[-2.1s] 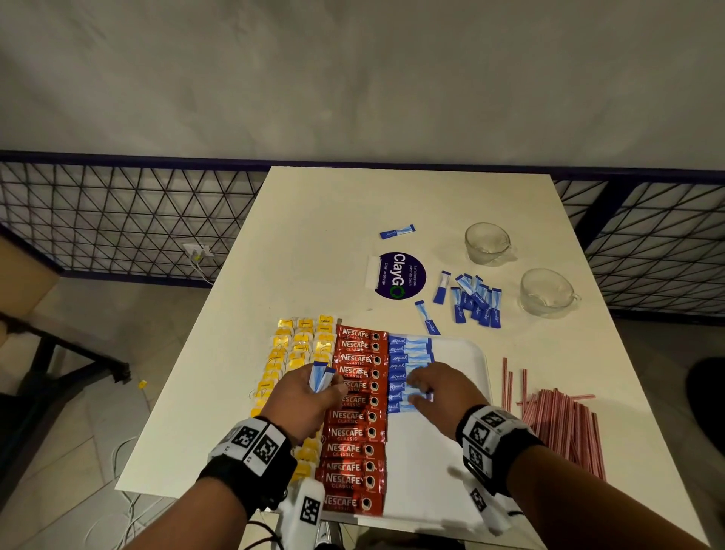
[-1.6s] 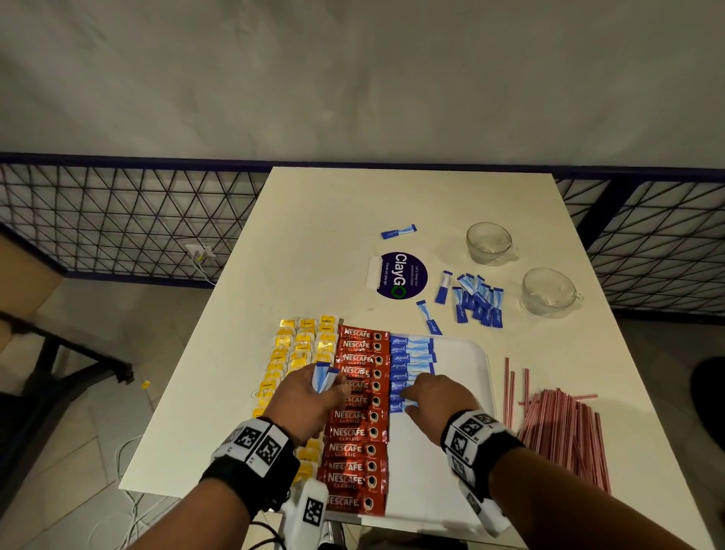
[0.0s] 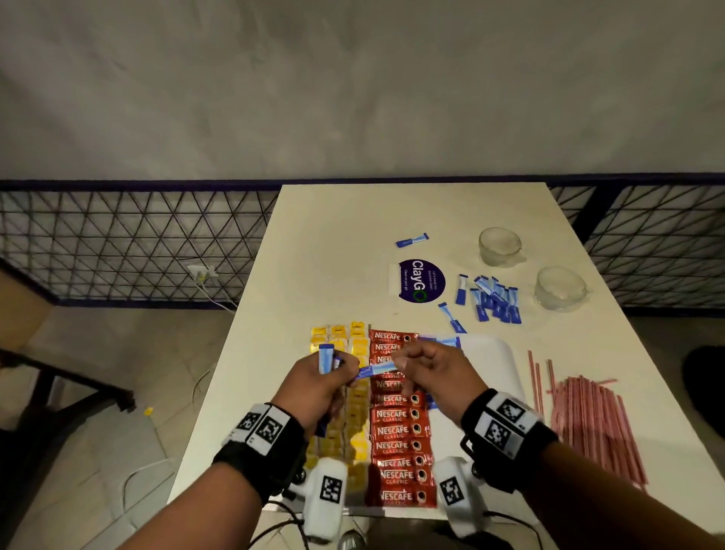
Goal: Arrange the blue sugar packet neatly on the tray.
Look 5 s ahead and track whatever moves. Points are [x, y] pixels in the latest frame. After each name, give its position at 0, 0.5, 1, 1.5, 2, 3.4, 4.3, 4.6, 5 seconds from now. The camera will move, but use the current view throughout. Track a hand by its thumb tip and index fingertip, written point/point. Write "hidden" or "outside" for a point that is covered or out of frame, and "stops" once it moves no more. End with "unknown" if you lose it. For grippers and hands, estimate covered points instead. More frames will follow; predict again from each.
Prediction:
small bunch of blue sugar packets: [326, 361] [297, 384] [281, 408] [279, 413] stops
blue sugar packet: [378, 369] [459, 398] [450, 414] stops
left hand: [359, 363]/[355, 371] [312, 388]/[308, 395] [294, 417]/[290, 436] stops
right hand: [396, 361]/[394, 359] [490, 396]/[487, 397] [474, 416]/[474, 420] [465, 405]/[474, 415] [469, 407]/[473, 416] [448, 391]/[446, 370] [446, 394]/[439, 392] [446, 398]/[440, 397] [446, 409]/[438, 406]

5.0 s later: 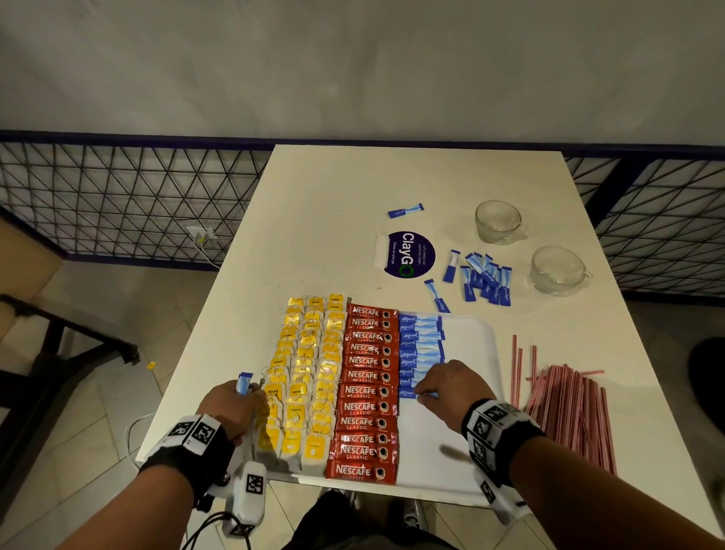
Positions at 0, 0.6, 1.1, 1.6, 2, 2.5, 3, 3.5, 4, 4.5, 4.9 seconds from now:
left hand: [259, 390]/[255, 401] [258, 392]/[255, 403] [257, 393]/[252, 405] [246, 393]/[243, 403] [249, 394]/[245, 405] [248, 394]/[246, 406] [249, 395]/[245, 406] [249, 395]/[245, 407] [248, 397]/[245, 409] [247, 396]/[243, 409] [255, 388]/[249, 401]
right hand: [417, 389]/[410, 385] [414, 383]/[409, 369] [415, 381]/[409, 365] [428, 361]/[430, 343] [415, 375]/[407, 370] [421, 377]/[415, 371] [419, 375]/[419, 377] [417, 374]/[419, 375] [437, 361]/[431, 350] [435, 369]/[427, 363] [433, 372]/[427, 372]

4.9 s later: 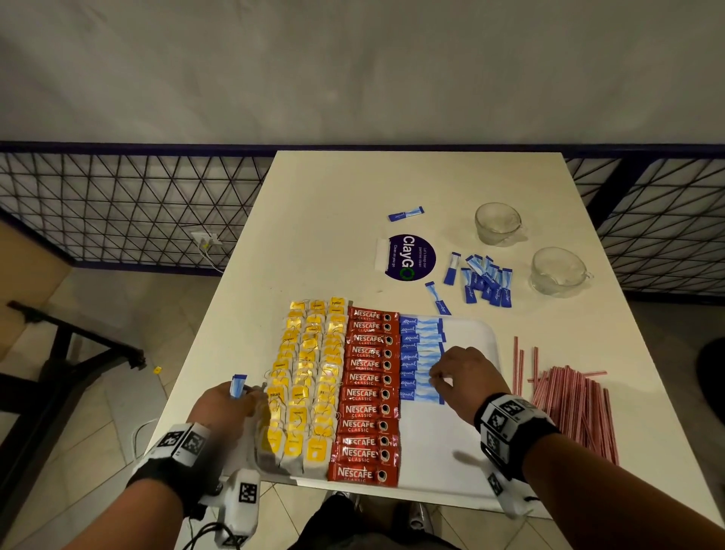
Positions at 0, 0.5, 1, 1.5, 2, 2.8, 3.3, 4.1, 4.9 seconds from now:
small bunch of blue sugar packets: [238, 387] [378, 368] [387, 374] [359, 354] [368, 359] [244, 371] [245, 375] [244, 375] [376, 385]
blue sugar packet: hidden hidden hidden [405, 360] [419, 364] [425, 413] [425, 408] [423, 407] [425, 414]
left hand: [257, 391]/[251, 404] [402, 386]/[397, 356] [408, 386]/[407, 374] [383, 363]/[382, 369] [390, 361]/[401, 353] [265, 373]/[263, 367] [269, 373]/[267, 371] [270, 374]/[267, 372] [397, 393]/[387, 396]
right hand: [433, 374]/[428, 375] [391, 362]/[385, 363] [425, 359]/[419, 368] [434, 352]/[431, 359] [443, 364]/[440, 364] [454, 423]/[452, 417] [449, 411]/[452, 420] [442, 406]/[455, 423] [378, 365]/[382, 366]

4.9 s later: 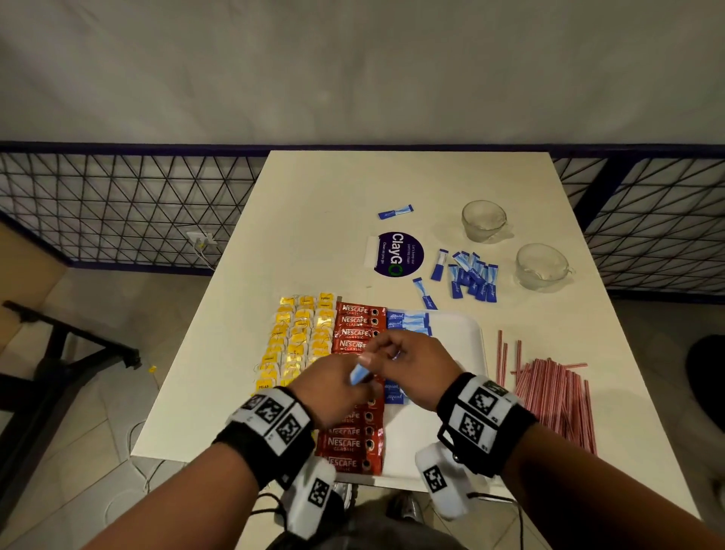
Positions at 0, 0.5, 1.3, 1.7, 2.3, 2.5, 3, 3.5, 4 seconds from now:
small bunch of blue sugar packets: [359, 374] [353, 359] hidden hidden hidden hidden hidden hidden hidden
blue sugar packet: hidden [399, 354] [418, 416] [408, 414] [407, 411] [406, 411] stops
blue sugar packet: hidden hidden [339, 363] [332, 369] [329, 368] [329, 368] [387, 375] [398, 383] [410, 427]
left hand: [379, 382]/[369, 386] [372, 356]/[377, 354] [323, 352]/[329, 364] [317, 357]/[324, 368] [314, 358]/[321, 369] [315, 358]/[321, 369] [361, 364]/[361, 375] [366, 370]/[369, 380] [238, 400]/[234, 411]
right hand: [360, 354]/[365, 356] [411, 337]/[414, 350] [438, 403]/[445, 415] [425, 399]/[442, 415] [424, 397]/[434, 412] [422, 397]/[434, 412] [410, 364]/[410, 376] [423, 381]/[424, 386] [442, 437]/[438, 437]

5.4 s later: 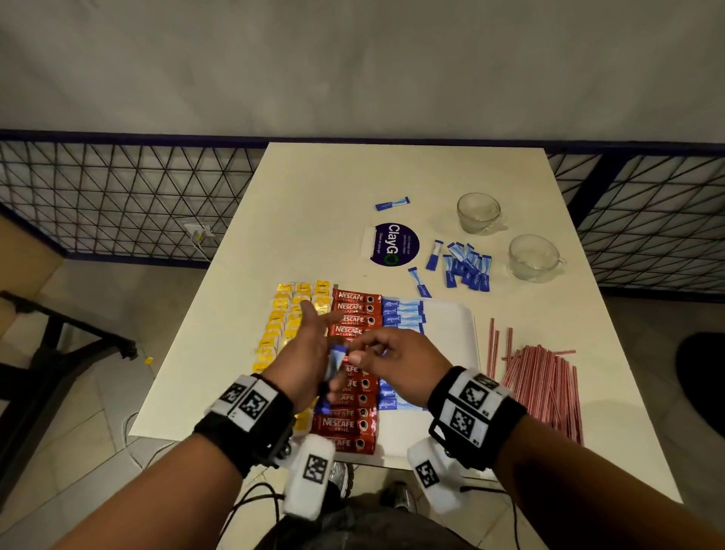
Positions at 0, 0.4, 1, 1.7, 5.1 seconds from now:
blue sugar packet: [333, 369] [371, 349] [373, 368] [404, 419] hidden
left hand: [308, 299]/[347, 309] [357, 368]/[353, 370] [272, 349]/[277, 353] [243, 391]/[243, 388] unknown
right hand: [349, 353]/[349, 351] [389, 335]/[394, 344] [404, 372]/[405, 374] [429, 417]/[432, 429] unknown

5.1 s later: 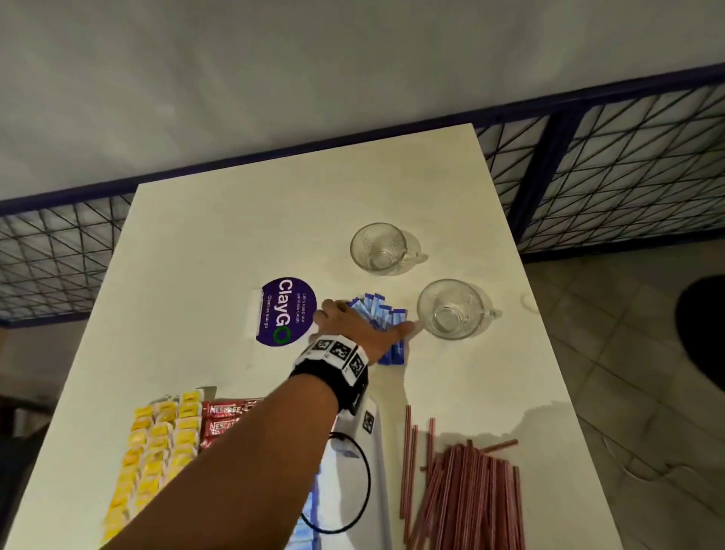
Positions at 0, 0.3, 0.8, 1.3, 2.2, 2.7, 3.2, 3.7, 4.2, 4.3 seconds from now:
large bunch of blue sugar packets: hidden hidden hidden hidden [149, 540] outside outside outside outside outside

